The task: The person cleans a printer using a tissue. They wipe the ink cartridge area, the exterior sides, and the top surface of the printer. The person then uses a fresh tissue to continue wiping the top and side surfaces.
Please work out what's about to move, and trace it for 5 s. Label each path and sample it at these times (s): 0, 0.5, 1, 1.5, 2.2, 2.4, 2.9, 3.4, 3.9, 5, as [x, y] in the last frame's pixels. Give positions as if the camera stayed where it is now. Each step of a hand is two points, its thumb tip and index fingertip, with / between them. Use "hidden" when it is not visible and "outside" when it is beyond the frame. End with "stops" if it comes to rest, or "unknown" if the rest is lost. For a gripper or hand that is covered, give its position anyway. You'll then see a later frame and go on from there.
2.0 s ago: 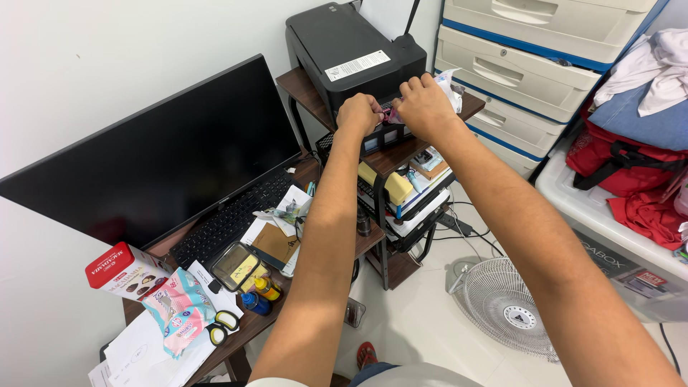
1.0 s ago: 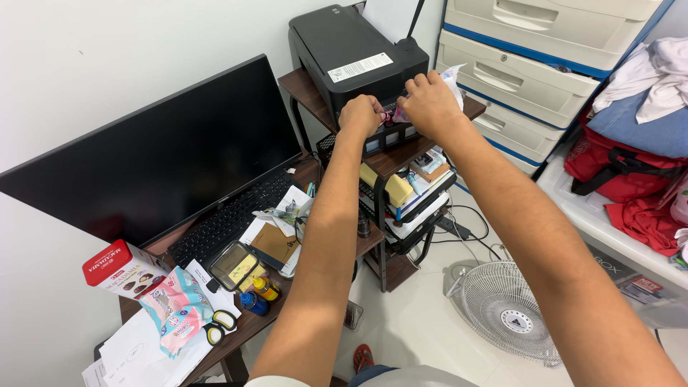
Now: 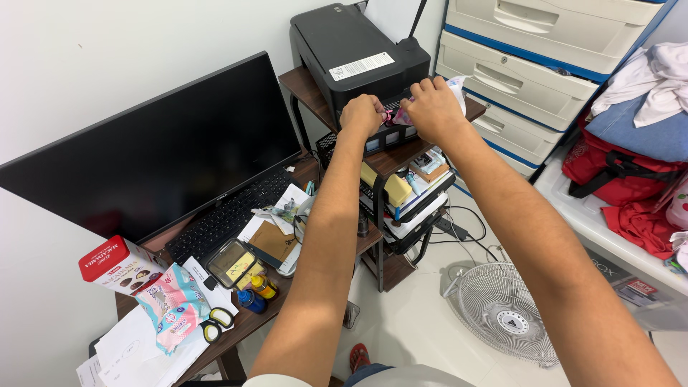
ink-stained white tissue: [457, 90] [415, 120] [432, 129] [431, 162] [415, 191] [419, 196] [418, 199] [409, 174] [387, 169] [401, 127]
magenta ink bottle: hidden [401, 117] [426, 102] [428, 151] [416, 181] [421, 186] [415, 185] [400, 182] [380, 187] [374, 161]
left hand: [386, 116]/[381, 116] [384, 117]/[382, 117] [390, 98]/[388, 99] [363, 169]/[389, 166] [384, 175]/[392, 170] [381, 174]/[385, 173] [389, 190]/[392, 184] [417, 211]/[388, 176] [398, 191]/[370, 169] [398, 172]/[374, 163]
right hand: [424, 116]/[408, 105] [432, 136]/[420, 107] [422, 145]/[433, 113] [434, 171]/[428, 154] [426, 202]/[415, 187] [431, 203]/[419, 187] [422, 203]/[412, 188] [410, 179]/[404, 164] [414, 149]/[401, 148] [407, 115]/[413, 111]

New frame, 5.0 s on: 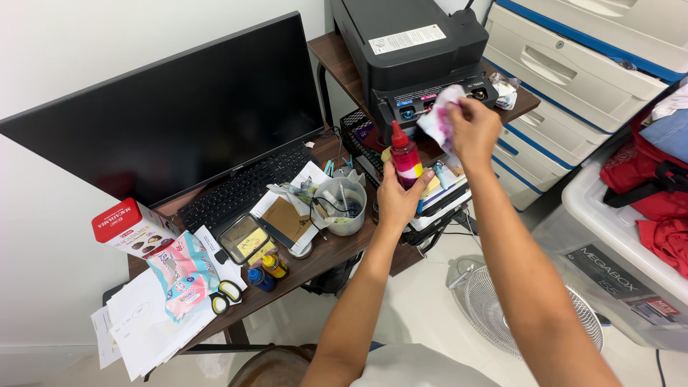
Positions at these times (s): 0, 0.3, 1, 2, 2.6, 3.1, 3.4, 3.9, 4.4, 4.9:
ink-stained white tissue: [442, 118] [436, 115] [441, 128] [416, 178] [389, 222] [372, 237] [369, 250] [396, 236] [450, 195] [449, 146]
magenta ink bottle: [405, 157] [406, 160] [412, 144] [361, 185] [314, 206] [315, 248] [326, 249] [323, 250] stops
left hand: [432, 173]/[406, 159] [432, 175]/[403, 159] [435, 164]/[404, 140] [381, 197]/[350, 180] [333, 211]/[304, 201] [333, 246]/[308, 241] [339, 253]/[316, 244] [345, 244]/[324, 232] [412, 150]/[412, 145] [424, 113]/[424, 107]
right hand: [451, 106]/[458, 101] [435, 109]/[441, 100] [434, 112]/[441, 105] [422, 157]/[421, 155] [390, 204]/[391, 203] [371, 221]/[371, 218] [366, 232]/[366, 230] [400, 217]/[400, 214] [461, 172]/[460, 171] [441, 124]/[442, 112]

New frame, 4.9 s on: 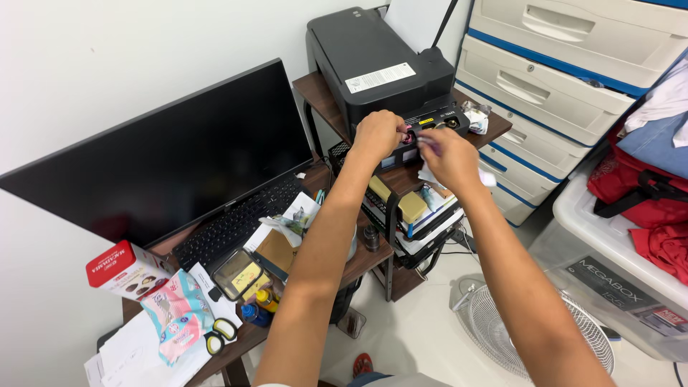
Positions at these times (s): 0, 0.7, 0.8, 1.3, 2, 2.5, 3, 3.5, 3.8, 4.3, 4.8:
ink-stained white tissue: [430, 167] [423, 158] [424, 158] [441, 165] [452, 196] [458, 213] [447, 203] [448, 198] [444, 199] [419, 206] [429, 194]
left hand: [404, 138]/[404, 132] [409, 138]/[409, 131] [410, 142]/[409, 132] [454, 174]/[444, 124] [447, 206]/[447, 193] [446, 218]/[437, 195] [452, 217]/[448, 193] [374, 191]/[428, 194] [371, 198]/[419, 190] [364, 202]/[399, 189] [374, 207]/[410, 189]
right hand: [420, 147]/[420, 136] [423, 135]/[426, 129] [429, 136]/[428, 129] [452, 153]/[453, 131] [470, 188]/[468, 179] [467, 199]/[468, 191] [459, 198]/[452, 196] [460, 198]/[456, 192] [450, 197]/[454, 192] [422, 213]/[421, 203] [431, 205]/[432, 194]

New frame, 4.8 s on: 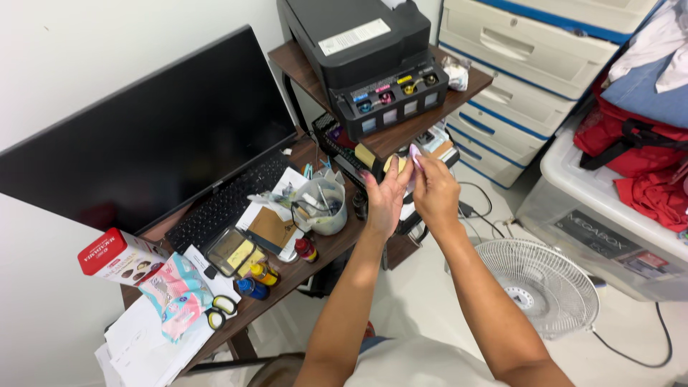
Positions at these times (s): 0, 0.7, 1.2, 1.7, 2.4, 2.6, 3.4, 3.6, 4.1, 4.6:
ink-stained white tissue: [415, 156] [398, 93] [397, 91] [398, 100] [369, 108] [386, 106] [443, 107] [463, 97] [440, 81] [443, 78]
left hand: [361, 173]/[398, 155] [376, 119]/[370, 106] [382, 96]/[382, 87] [356, 99]/[355, 91] [350, 113]/[352, 102] [353, 114]/[352, 99] [405, 106]/[408, 91] [424, 83]/[431, 74] [422, 74]/[422, 72] [412, 74]/[419, 70]
right hand: [418, 167]/[418, 155] [398, 103]/[394, 92] [406, 109]/[404, 107] [400, 109]/[396, 95] [374, 111]/[369, 104] [387, 101]/[384, 93] [443, 118]/[443, 104] [465, 105]/[462, 89] [439, 96]/[438, 85] [448, 81]/[443, 68]

